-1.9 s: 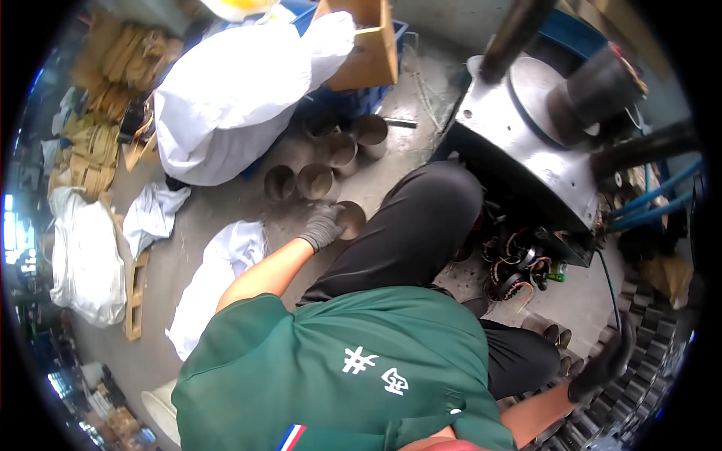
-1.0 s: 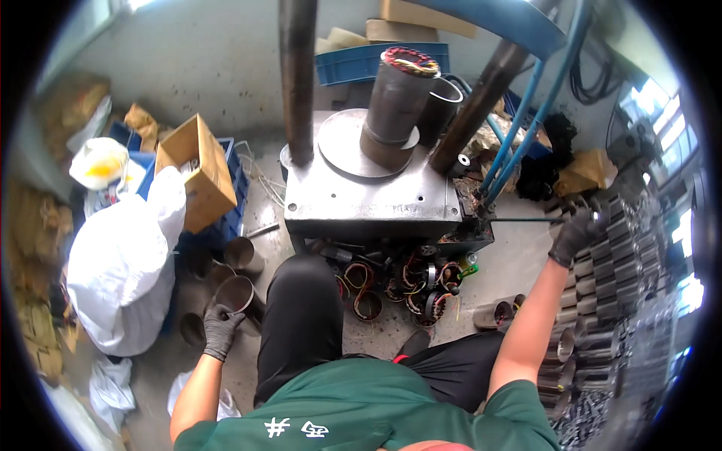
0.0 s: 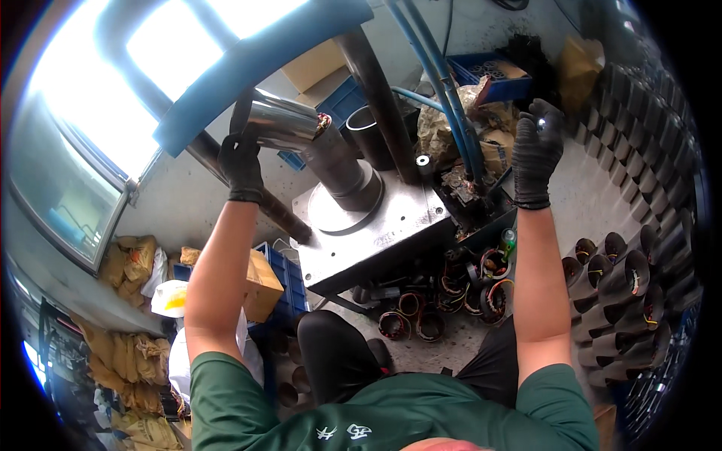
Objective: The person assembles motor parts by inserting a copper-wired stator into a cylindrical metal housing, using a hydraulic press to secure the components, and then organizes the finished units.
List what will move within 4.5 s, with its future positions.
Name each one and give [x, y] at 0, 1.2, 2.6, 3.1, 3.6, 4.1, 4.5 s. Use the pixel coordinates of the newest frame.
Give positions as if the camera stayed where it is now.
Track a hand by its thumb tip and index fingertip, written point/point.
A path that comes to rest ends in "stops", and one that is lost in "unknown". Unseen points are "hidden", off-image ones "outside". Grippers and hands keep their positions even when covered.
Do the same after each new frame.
shiny steel cylindrical housing: [282, 122] [277, 119] [256, 206] stops
blue press lever with ball knob: [508, 171] [518, 199] [507, 236] [516, 232] [518, 181] [512, 227] [504, 227]
left hand: [251, 126]/[250, 134] [298, 135]/[278, 129] [357, 211]/[346, 198] stops
right hand: [530, 116]/[536, 100] [536, 175]/[529, 137] [548, 276]/[559, 275] [561, 273]/[568, 274] [557, 112]/[550, 108] [563, 260]/[558, 256] [556, 267]/[551, 258]

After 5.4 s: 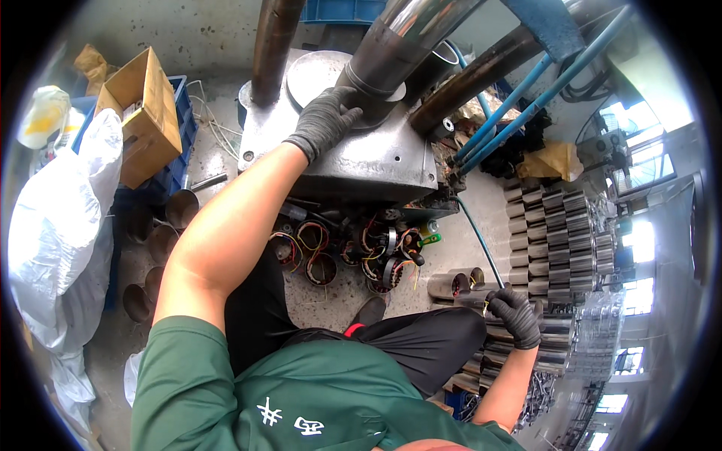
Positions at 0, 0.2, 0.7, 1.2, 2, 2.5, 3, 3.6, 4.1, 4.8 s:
blue press lever with ball knob: [482, 244] [482, 244] [483, 243] [486, 239] [487, 238] [488, 234] [498, 234] [521, 199] stops
left hand: [357, 112]/[351, 93] [356, 112]/[350, 92] [356, 112]/[350, 93] [355, 113]/[350, 94] [357, 113]/[350, 93] [357, 113]/[351, 94] [359, 114]/[352, 95] [362, 162]/[355, 134] [359, 154]/[355, 135] [362, 156]/[361, 140]
right hand: [492, 301]/[489, 303] [492, 300]/[489, 303] [491, 303]/[487, 294] [502, 298]/[495, 291] [506, 291]/[500, 282] [510, 287]/[504, 274] [538, 260]/[535, 252] [579, 169]/[581, 169] stops

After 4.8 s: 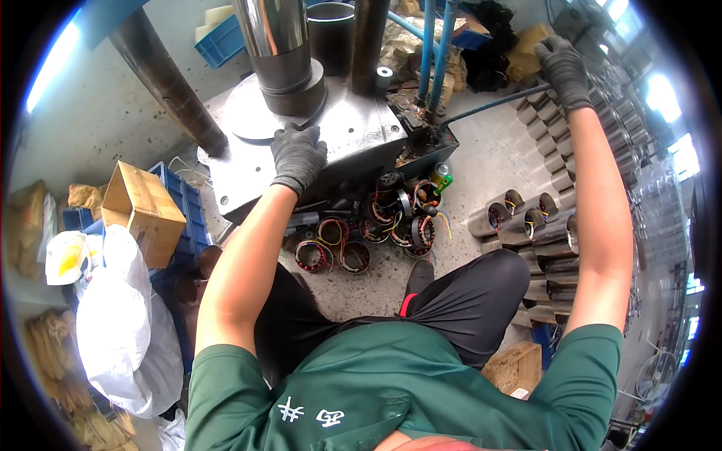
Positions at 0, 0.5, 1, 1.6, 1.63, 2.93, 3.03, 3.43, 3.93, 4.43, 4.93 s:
shiny steel cylindrical housing: [272, 25] [272, 25] [272, 25] [272, 25] [265, 11] [328, 145] [335, 137] [330, 136] [386, 206] [567, 208] [599, 285]
dark gray metal sleeve: [283, 70] [283, 70] [283, 70] [283, 70] [283, 70] [287, 96] [304, 88] [292, 86] [306, 120] [312, 128] [321, 131]
blue press lever with ball knob: [500, 101] [502, 103] [508, 115] [491, 146] stops
left hand: [321, 146]/[315, 132] [356, 174]/[353, 144] [362, 163]/[348, 129] [370, 148]/[368, 141] [368, 142]/[365, 138] [304, 80]/[299, 76] [303, 76]/[291, 78] [313, 72]/[301, 82] [317, 75]/[305, 79] [316, 76]/[293, 80] [320, 76]/[300, 79]
right hand: [536, 43]/[541, 39] [541, 47]/[544, 45] [556, 72]/[558, 70] outside outside [349, 159]/[345, 164] [340, 155]/[335, 160] [351, 165]/[346, 168] [407, 204]/[404, 213] [559, 214]/[553, 207] [610, 272]/[608, 269]

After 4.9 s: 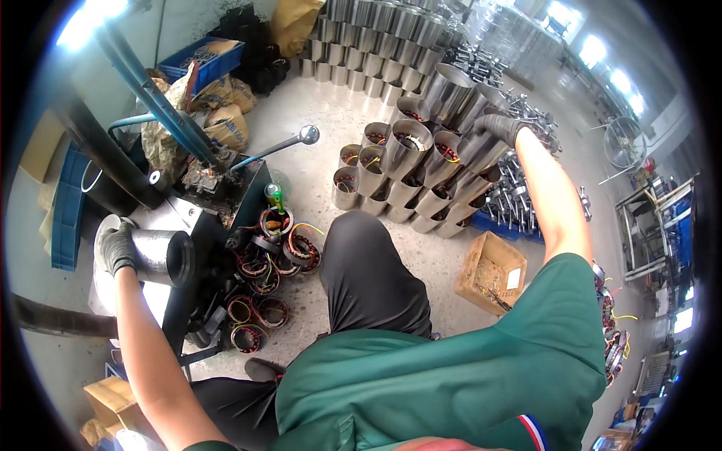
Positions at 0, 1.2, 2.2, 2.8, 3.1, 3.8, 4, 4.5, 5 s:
dark gray metal sleeve: [158, 257] [162, 242] [98, 219] [90, 248] [97, 251] stops
copper-wound stator: [270, 312] [270, 312] [270, 312] [270, 312] [286, 300] [246, 308] [201, 291] [180, 255] [184, 252]
left hand: [125, 220]/[119, 232] [139, 252]/[157, 247] [102, 268]/[105, 265] [112, 304]/[114, 298] [120, 299]/[123, 296] [139, 283]/[138, 281] [147, 287]/[145, 282] [169, 283]/[166, 270] [170, 275]/[173, 280]
right hand: [475, 129]/[473, 127] [167, 259]/[155, 244] [73, 224]/[69, 219] [286, 313]/[272, 306] [296, 313]/[285, 301] [244, 307]/[247, 292] [195, 274]/[196, 272] [186, 219]/[177, 240] [186, 218]/[178, 231]

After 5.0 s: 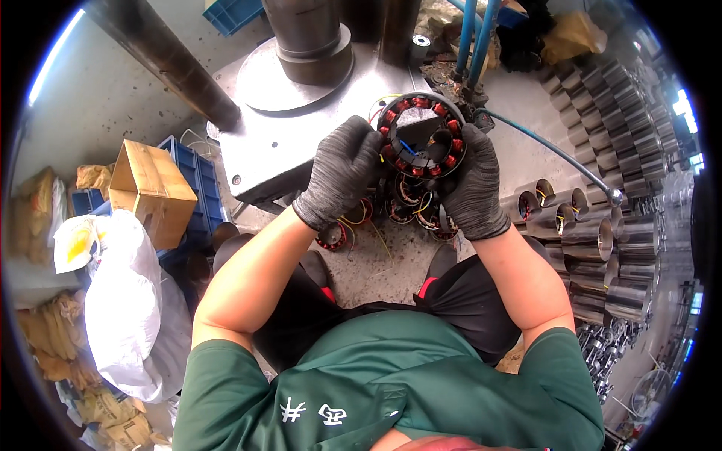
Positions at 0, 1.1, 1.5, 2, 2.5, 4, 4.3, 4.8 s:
copper-wound stator: [422, 136] [428, 127] [414, 128] [392, 129] [373, 124] [379, 145] [358, 134] [346, 138]
left hand: [381, 138]/[373, 144] [402, 160]/[404, 130] [397, 160]/[400, 127] [379, 144]/[377, 130] [360, 137]/[357, 126] [380, 168]/[351, 143] [360, 145]/[343, 127] [329, 132]/[338, 123]
right hand: [470, 120]/[436, 115] [484, 117]/[446, 113] [473, 115]/[428, 114] [459, 113]/[414, 109] [448, 121]/[431, 112] [375, 139]/[374, 115] [372, 146]/[370, 128] [392, 165]/[385, 125]

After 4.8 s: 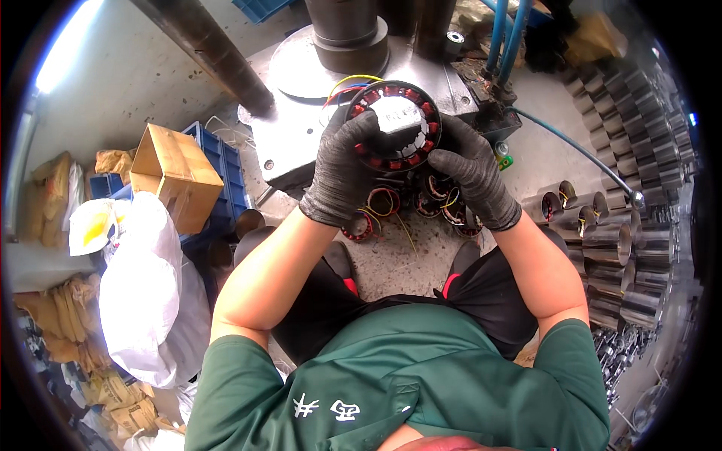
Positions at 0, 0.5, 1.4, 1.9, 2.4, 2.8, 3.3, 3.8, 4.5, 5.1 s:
copper-wound stator: [393, 125] [395, 122] [449, 116] [449, 130] [439, 138] [457, 152] [473, 159] [388, 99] [362, 99] [383, 111]
thin metal rod tool: hidden hidden hidden hidden hidden hidden hidden hidden [479, 95] [491, 143]
left hand: [371, 119]/[378, 111] [320, 100]/[373, 99] [382, 110]/[376, 94] [423, 138]/[431, 117] [431, 148]/[427, 132] [442, 165]/[439, 144] [455, 199]/[464, 154] [386, 122]/[389, 118] [385, 143]/[357, 117] [387, 154]/[374, 126]
right hand: [433, 155]/[423, 116] [435, 152]/[426, 111] [501, 105]/[431, 93] [501, 112]/[445, 105] [443, 131]/[437, 100] [446, 135]/[448, 105] [456, 137]/[448, 97] [452, 88]/[468, 77] [485, 89]/[474, 72] [487, 141]/[474, 129]

